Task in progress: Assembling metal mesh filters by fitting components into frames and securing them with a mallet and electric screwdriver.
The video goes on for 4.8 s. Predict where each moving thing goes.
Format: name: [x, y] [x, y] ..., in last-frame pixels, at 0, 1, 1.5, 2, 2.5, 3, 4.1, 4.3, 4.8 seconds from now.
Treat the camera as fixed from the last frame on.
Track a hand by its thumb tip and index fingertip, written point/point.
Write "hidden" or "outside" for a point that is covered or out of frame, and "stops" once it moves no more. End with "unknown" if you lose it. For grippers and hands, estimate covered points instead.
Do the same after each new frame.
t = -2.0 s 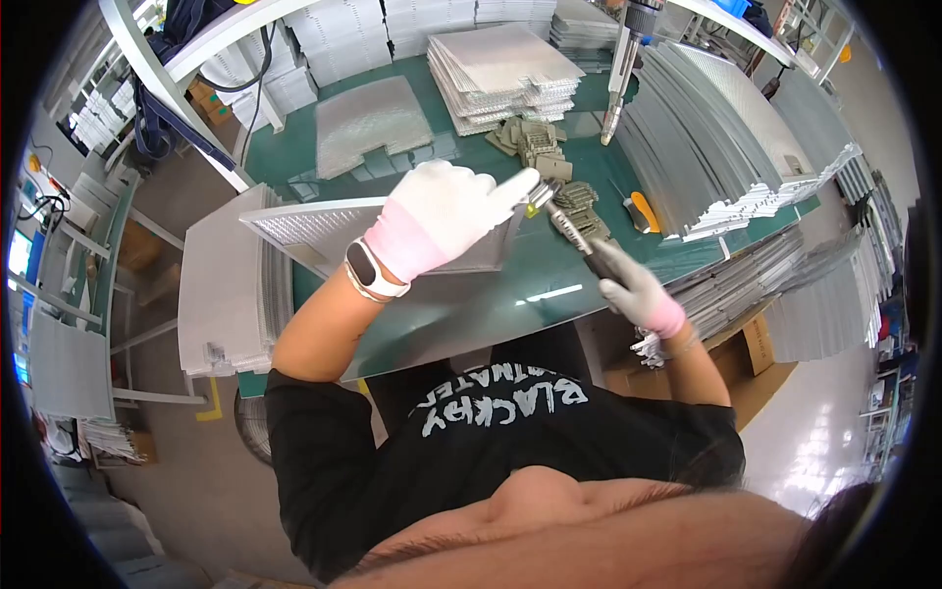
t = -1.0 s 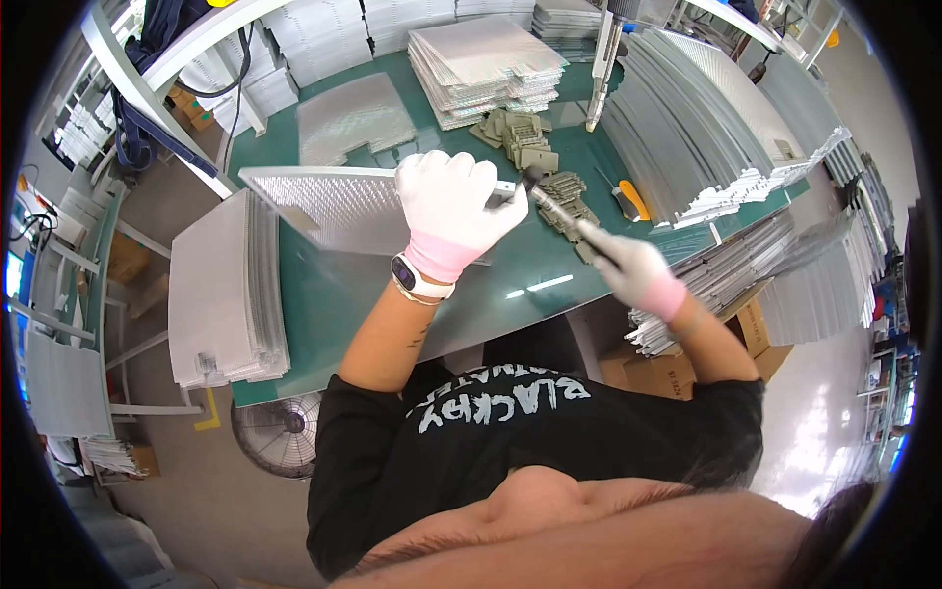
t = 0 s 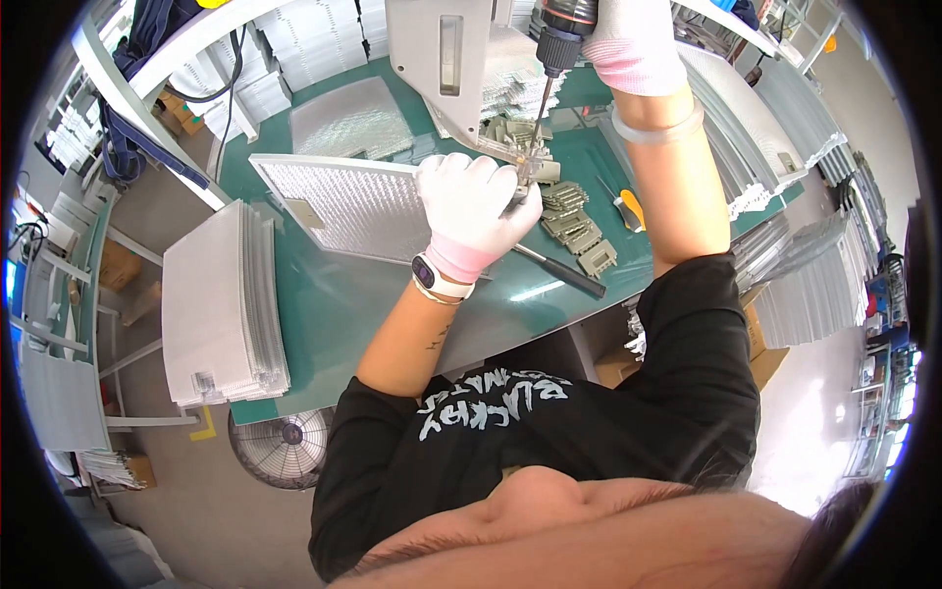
framed metal mesh filter: [380, 211] [382, 230] [384, 215] [412, 309] [437, 321] [484, 353] [500, 365] [501, 366] [493, 359]
orange electric screwdriver with gray screw feeder: [515, 37] [451, 68] [515, 43] [587, 38] [554, 52] [490, 120] [441, 236] [449, 241] [477, 207]
gray screw feeder lid: hidden hidden hidden hidden hidden hidden [370, 198] [391, 241] [419, 136]
left hand: [522, 186]/[506, 195] [517, 202]/[510, 191] [513, 197]/[502, 192] [416, 420]/[416, 418] [373, 267]/[357, 252] [466, 341]/[450, 335] [489, 363]/[487, 339] [492, 366]/[493, 338] [474, 341]/[465, 321]
right hand: outside outside outside outside outside [561, 38]/[502, 15] [501, 222]/[438, 166] [516, 245]/[447, 184] [583, 139]/[507, 104]

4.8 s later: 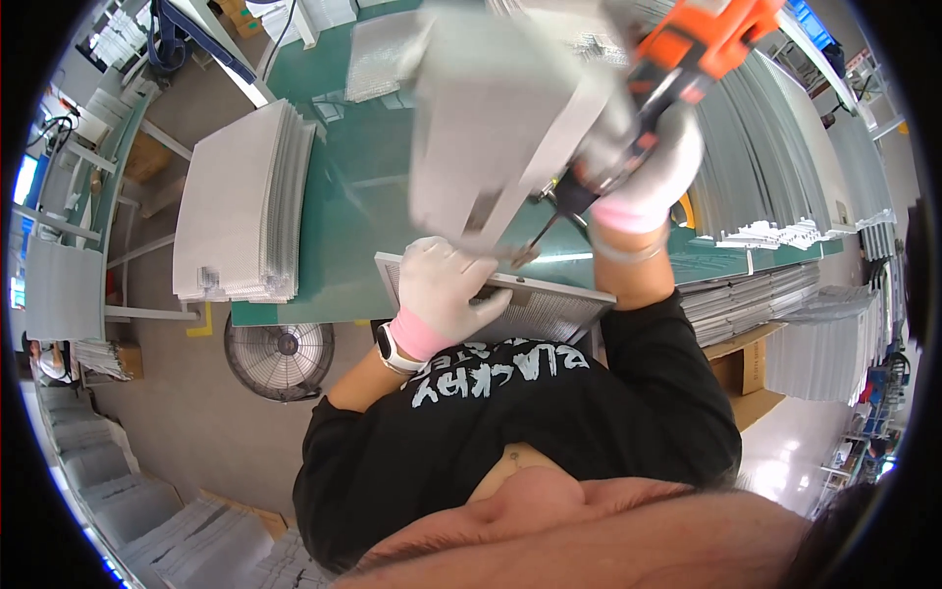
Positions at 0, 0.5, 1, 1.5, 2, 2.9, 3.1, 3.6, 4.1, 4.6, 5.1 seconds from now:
framed metal mesh filter: [515, 311] [491, 286] stops
orange electric screwdriver with gray screw feeder: [574, 125] [667, 70] [675, 90] [673, 93] [678, 101] [700, 197] [733, 146] [710, 111] [707, 136] [712, 124] [722, 133]
gray screw feeder lid: [508, 52] hidden hidden hidden hidden hidden hidden [693, 58] [694, 195] [706, 197] [703, 199]
left hand: [499, 288]/[495, 265] [520, 142]/[492, 41] outside outside [617, 34]/outside unknown
right hand: [682, 105]/[607, 48] [793, 36]/outside [764, 70]/[717, 48] [766, 91]/[723, 83] [772, 71]/[730, 53] [824, 59]/outside [831, 58]/outside [767, 82]/[721, 44] [744, 159]/[750, 109] [705, 241]/[725, 231] [698, 250]/[744, 182]

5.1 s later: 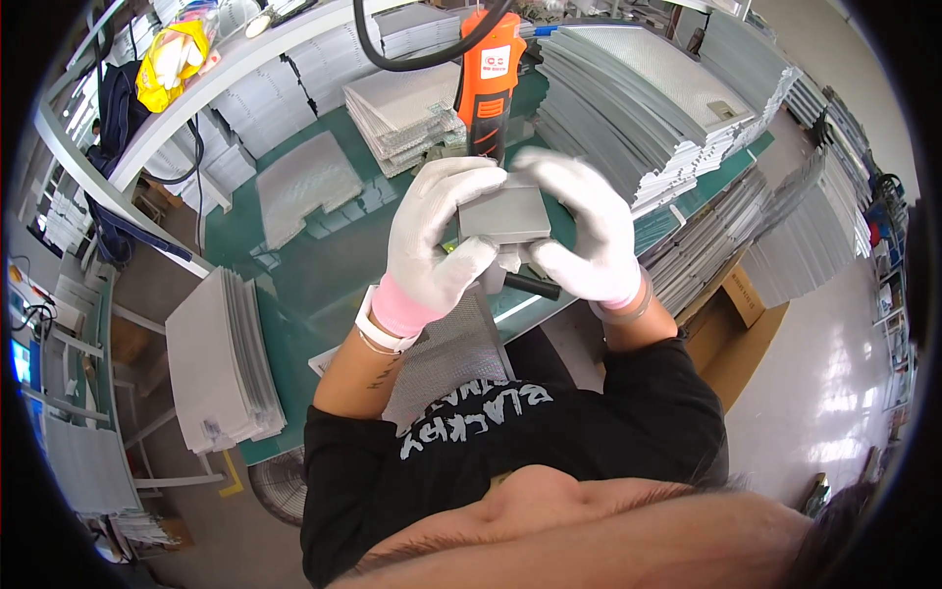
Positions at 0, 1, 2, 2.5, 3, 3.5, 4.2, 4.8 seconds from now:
orange electric screwdriver with gray screw feeder: [490, 147] [491, 161] [497, 166] [496, 165] [493, 135] [501, 79] [486, 131] [481, 132]
gray screw feeder lid: [503, 211] [502, 225] [568, 208] [564, 203] [554, 206] [551, 207] [519, 191] [518, 149]
left hand: [493, 246]/[495, 176] [485, 251]/[493, 188] [499, 243]/[497, 213] [496, 232]/[504, 244] [484, 178]/[491, 206] [540, 144]/[553, 146] [517, 246]/[444, 118] [497, 264]/[442, 154]
right hand: [529, 253]/[530, 173] [538, 246]/[524, 192] [625, 223]/[572, 179] [613, 229]/[570, 180] [564, 235]/[557, 184] [542, 220]/[547, 170] [545, 215]/[548, 158] [526, 164]/[518, 115]

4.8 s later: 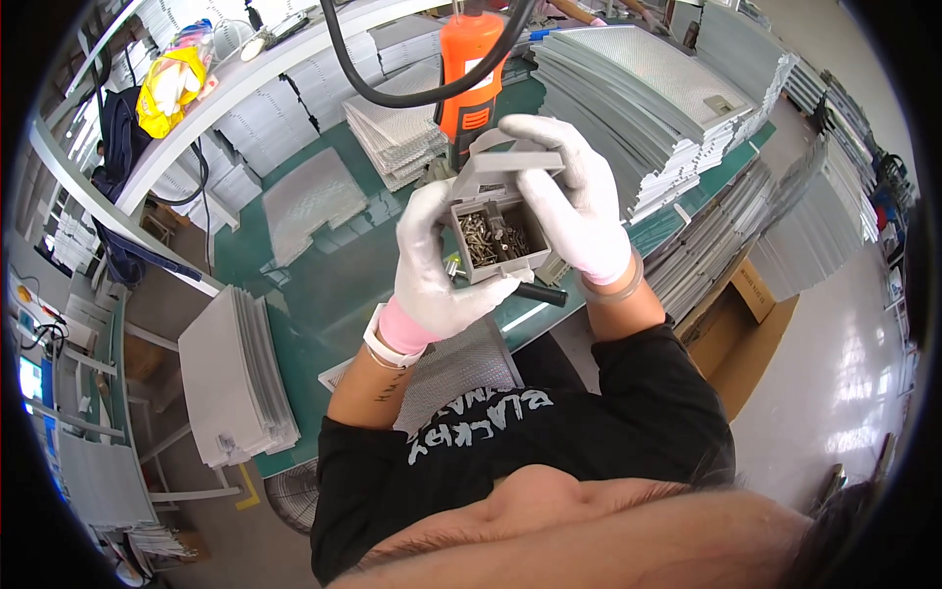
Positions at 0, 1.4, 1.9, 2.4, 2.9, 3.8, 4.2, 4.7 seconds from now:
orange electric screwdriver with gray screw feeder: [474, 147] [458, 184] [460, 191] [467, 200] [465, 202] [453, 213] [459, 207] [463, 182]
gray screw feeder lid: [511, 162] [511, 236] [567, 231] [538, 293] stops
left hand: [499, 276]/[437, 172] [508, 283]/[491, 213] [510, 288]/[495, 226] [514, 303]/[494, 241] [514, 304]/[503, 260] [492, 306]/[489, 274] [497, 302]/[489, 244] [481, 265]/[483, 230]
right hand: [520, 176]/[509, 128] [523, 285]/[506, 273] [537, 233]/[511, 234] [510, 279]/[501, 279] [502, 290]/[480, 275] [491, 284]/[481, 271] [489, 285]/[477, 269] [487, 274]/[479, 267]

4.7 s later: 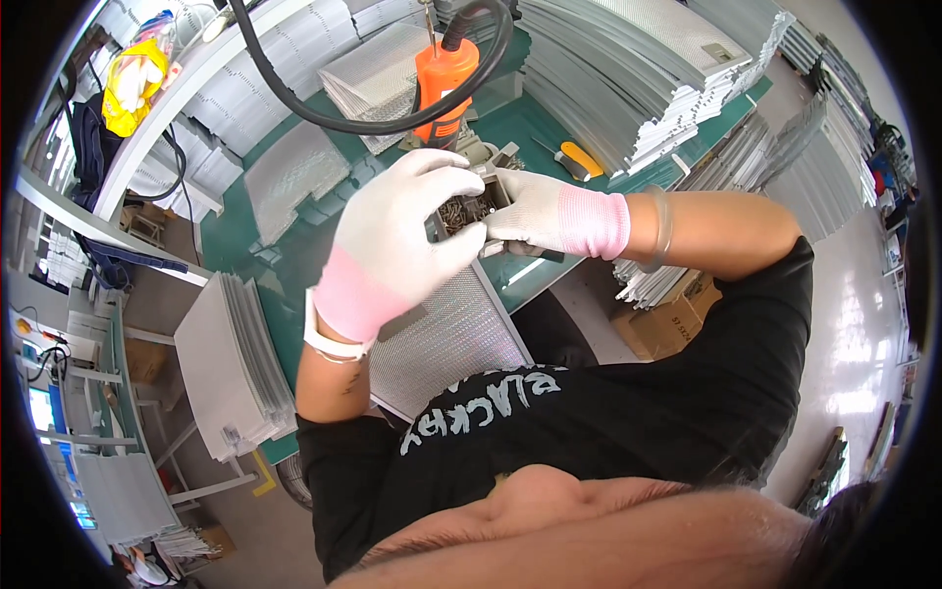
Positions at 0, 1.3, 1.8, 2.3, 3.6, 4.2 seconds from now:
orange electric screwdriver with gray screw feeder: [445, 135] [450, 147] [454, 159] [447, 155] stops
left hand: [471, 224]/[470, 186] [490, 257]/[483, 196] [509, 261]/[496, 202] [505, 254]/[483, 201] stops
right hand: [479, 234]/[470, 227] [486, 232]/[495, 240] [493, 244]/[484, 234] [492, 241]/[498, 239] [478, 233]/[488, 231] [489, 235]/[491, 231]

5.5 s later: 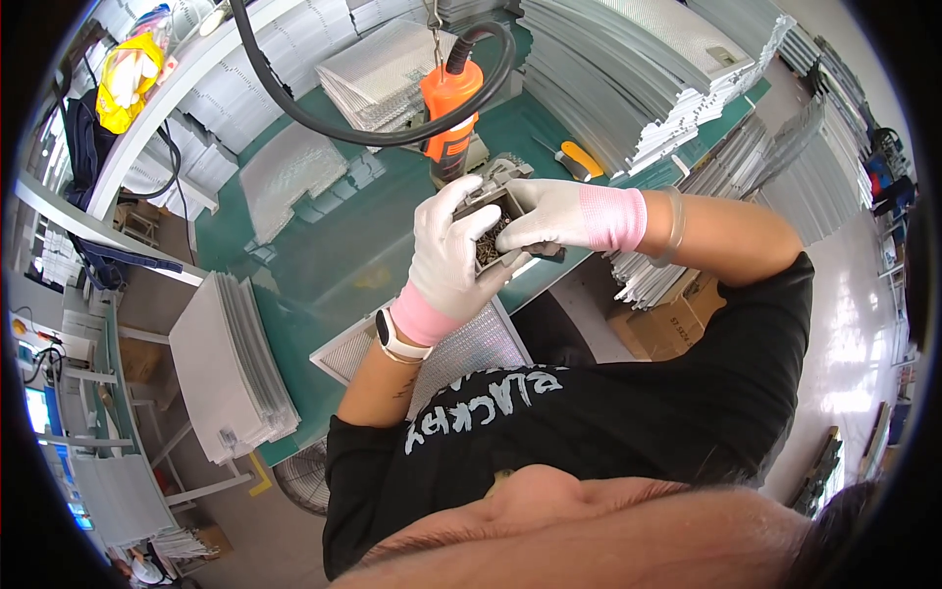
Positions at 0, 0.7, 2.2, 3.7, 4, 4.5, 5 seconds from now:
orange electric screwdriver with gray screw feeder: [453, 162] [460, 164] [442, 161] [426, 166] [425, 161] [428, 156] [431, 142]
gray screw feeder lid: hidden hidden hidden [490, 241] [487, 249] [524, 222] [486, 187]
left hand: [510, 257]/[497, 208] [510, 263]/[500, 216] [507, 254]/[478, 216] [462, 253]/[440, 218] [467, 261]/[432, 221] [474, 255]/[441, 217] [504, 227]/[463, 193]
right hand: [503, 243]/[508, 235] [500, 251]/[498, 236] [477, 250]/[460, 244] [483, 265]/[453, 243] [474, 262]/[463, 254] [530, 222]/[531, 212] [493, 197]/[508, 196]

